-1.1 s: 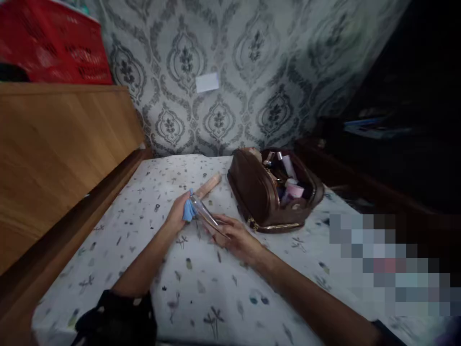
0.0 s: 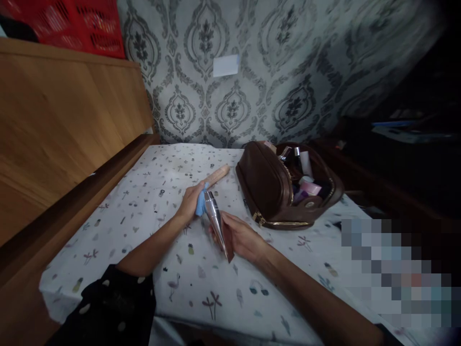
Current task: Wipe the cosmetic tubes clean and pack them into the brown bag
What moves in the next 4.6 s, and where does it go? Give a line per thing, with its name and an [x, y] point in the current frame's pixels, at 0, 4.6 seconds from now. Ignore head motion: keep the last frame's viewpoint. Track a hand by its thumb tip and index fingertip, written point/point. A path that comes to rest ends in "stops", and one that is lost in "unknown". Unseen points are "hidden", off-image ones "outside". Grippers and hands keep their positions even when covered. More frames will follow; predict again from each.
shiny metallic cosmetic tube: [218, 224] [230, 232]
blue cloth: [200, 202] [214, 214]
left hand: [206, 180]/[204, 196] [212, 203]/[218, 192]
right hand: [217, 211]/[213, 217] [226, 206]/[221, 212]

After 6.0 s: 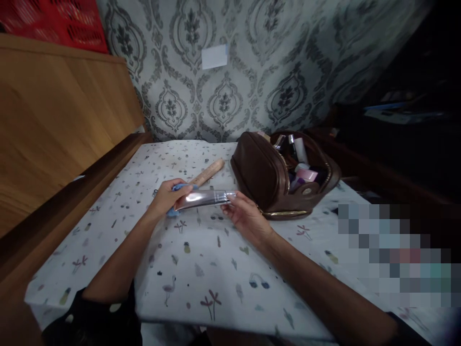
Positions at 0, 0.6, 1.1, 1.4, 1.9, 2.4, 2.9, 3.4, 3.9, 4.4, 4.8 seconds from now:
shiny metallic cosmetic tube: [205, 198] [211, 198] [221, 194] [215, 209] [213, 212] [213, 215] [211, 208] [197, 223] [233, 214] outside [338, 119]
blue cloth: [175, 202] [198, 191] [205, 224] [193, 208] [187, 213] [187, 214] [201, 224] [189, 228] [229, 211] hidden hidden
left hand: [192, 184]/[189, 191] [199, 195]/[207, 184] [216, 206]/[206, 215] [195, 183]/[198, 178] [199, 187]/[197, 193] [198, 187]/[200, 188] [216, 204]/[218, 199] [210, 202]/[212, 207] [254, 189]/[248, 189] [292, 192]/[306, 180] [276, 204]/[298, 192]
right hand: [228, 195]/[233, 195] [226, 196]/[233, 205] [222, 199]/[216, 202] [220, 199]/[212, 210] [205, 223]/[216, 220] [214, 202]/[205, 221] [217, 201]/[212, 221] [225, 204]/[219, 190] [334, 197]/[312, 165] unknown

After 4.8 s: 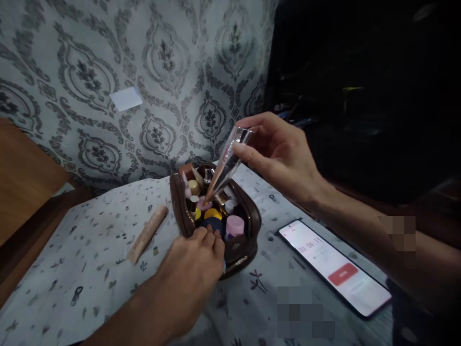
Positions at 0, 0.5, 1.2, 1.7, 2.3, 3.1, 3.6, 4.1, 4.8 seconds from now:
shiny metallic cosmetic tube: [226, 165] [212, 193] [215, 210] [210, 205] [208, 212] stops
beige cosmetic tube: [148, 234] [148, 234] [148, 234] [148, 234] [148, 234] [144, 232] [128, 313] [147, 298] [145, 304]
blue cloth: hidden hidden hidden [223, 262] [179, 308] [134, 270] outside [132, 317] [134, 327]
left hand: [209, 272]/[228, 243] [210, 253]/[218, 246] [210, 255]/[216, 248] [195, 267]/[218, 232] [182, 289]/[196, 263] [138, 248]/[138, 239] [100, 308]/[109, 297] [139, 282]/[145, 287] [133, 305]/[142, 279]
right hand: [232, 146]/[233, 130] [198, 173]/[194, 172] [200, 195]/[196, 190] [202, 180]/[200, 187] [222, 219]/[221, 225] [156, 267]/[157, 259] [152, 302]/[153, 276] [152, 310]/[157, 287] [139, 331]/[148, 272]

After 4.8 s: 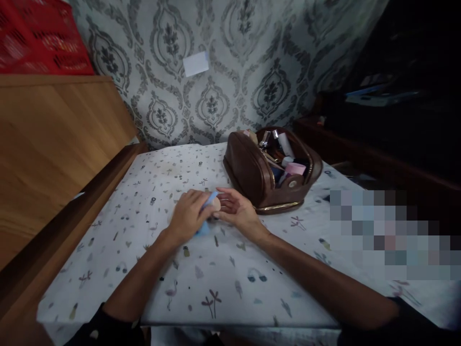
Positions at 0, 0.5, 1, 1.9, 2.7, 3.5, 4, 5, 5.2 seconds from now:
beige cosmetic tube: [215, 206] [212, 207] [205, 222] [212, 231] [208, 222] [206, 222] [206, 224] [198, 217] [198, 218]
blue cloth: [206, 216] [201, 219] [186, 216] [182, 224] [181, 220] [181, 222] [193, 232] [187, 225] [173, 225]
left hand: [209, 202]/[210, 194] [214, 206]/[206, 206] [177, 182]/[192, 186] [194, 194]/[190, 207] [185, 187]/[184, 200] [187, 188]/[186, 202] [196, 190]/[206, 195] [197, 195]/[195, 201] [223, 216]/[217, 196]
right hand: [214, 214]/[215, 191] [206, 223]/[204, 203] [206, 233]/[202, 232] [203, 234]/[206, 234] [208, 227]/[201, 217] [205, 237]/[199, 220] [207, 226]/[197, 232] [210, 215]/[206, 202] [210, 216]/[208, 205]

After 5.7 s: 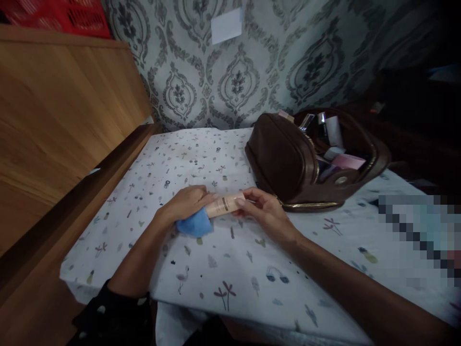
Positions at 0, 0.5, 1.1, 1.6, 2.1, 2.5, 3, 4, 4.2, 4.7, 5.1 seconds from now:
beige cosmetic tube: [213, 209] [216, 206] [218, 203] [213, 203] [194, 202] [215, 201] [220, 204] [223, 199] [235, 203] [261, 248] [255, 244]
blue cloth: [194, 224] [202, 193] [200, 214] [185, 212] [245, 209] [200, 209] [205, 206] [200, 216] [210, 221] [218, 225] [213, 222]
left hand: [219, 194]/[203, 207] [208, 172]/[199, 162] [218, 219]/[215, 208] [208, 214]/[196, 212] [248, 216]/[241, 191] [215, 210]/[204, 197] [214, 186]/[208, 188] [219, 200]/[197, 202] [231, 197]/[205, 206] [230, 189]/[234, 183] [226, 186]/[224, 200]
right hand: [236, 199]/[237, 199] [234, 205]/[229, 190] [237, 199]/[237, 195] [237, 200]/[234, 190] [235, 206]/[238, 200] [238, 195]/[240, 200] [233, 202]/[239, 202] [243, 199]/[241, 189] [248, 196]/[241, 189] [240, 196]/[232, 223] [236, 226]/[226, 225]

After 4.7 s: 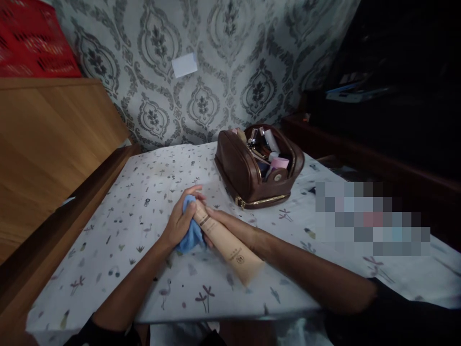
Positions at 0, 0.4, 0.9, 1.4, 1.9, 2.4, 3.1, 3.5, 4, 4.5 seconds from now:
beige cosmetic tube: [225, 244] [221, 242] [220, 239] [217, 241] [196, 219] [194, 225] [189, 199] [211, 203] [239, 185] [318, 119]
blue cloth: [190, 232] [186, 230] [185, 229] [184, 228] [179, 229] [180, 231] [192, 234] [196, 230] [225, 219] [254, 170]
left hand: [195, 198]/[202, 192] [192, 196]/[195, 209] [189, 197]/[193, 210] [192, 197]/[194, 210] [172, 183]/[180, 199] [175, 187]/[183, 196] [199, 198]/[197, 200] [206, 201]/[202, 207] [232, 171]/[220, 186] [252, 148]/[264, 140]
right hand: [203, 203]/[203, 228] [200, 229]/[198, 231] [203, 219]/[198, 239] [197, 218]/[198, 237] [191, 229]/[194, 221] [193, 220]/[187, 240] [196, 216]/[205, 227] [213, 197]/[210, 194] [240, 185]/[230, 186] [323, 111]/[314, 114]

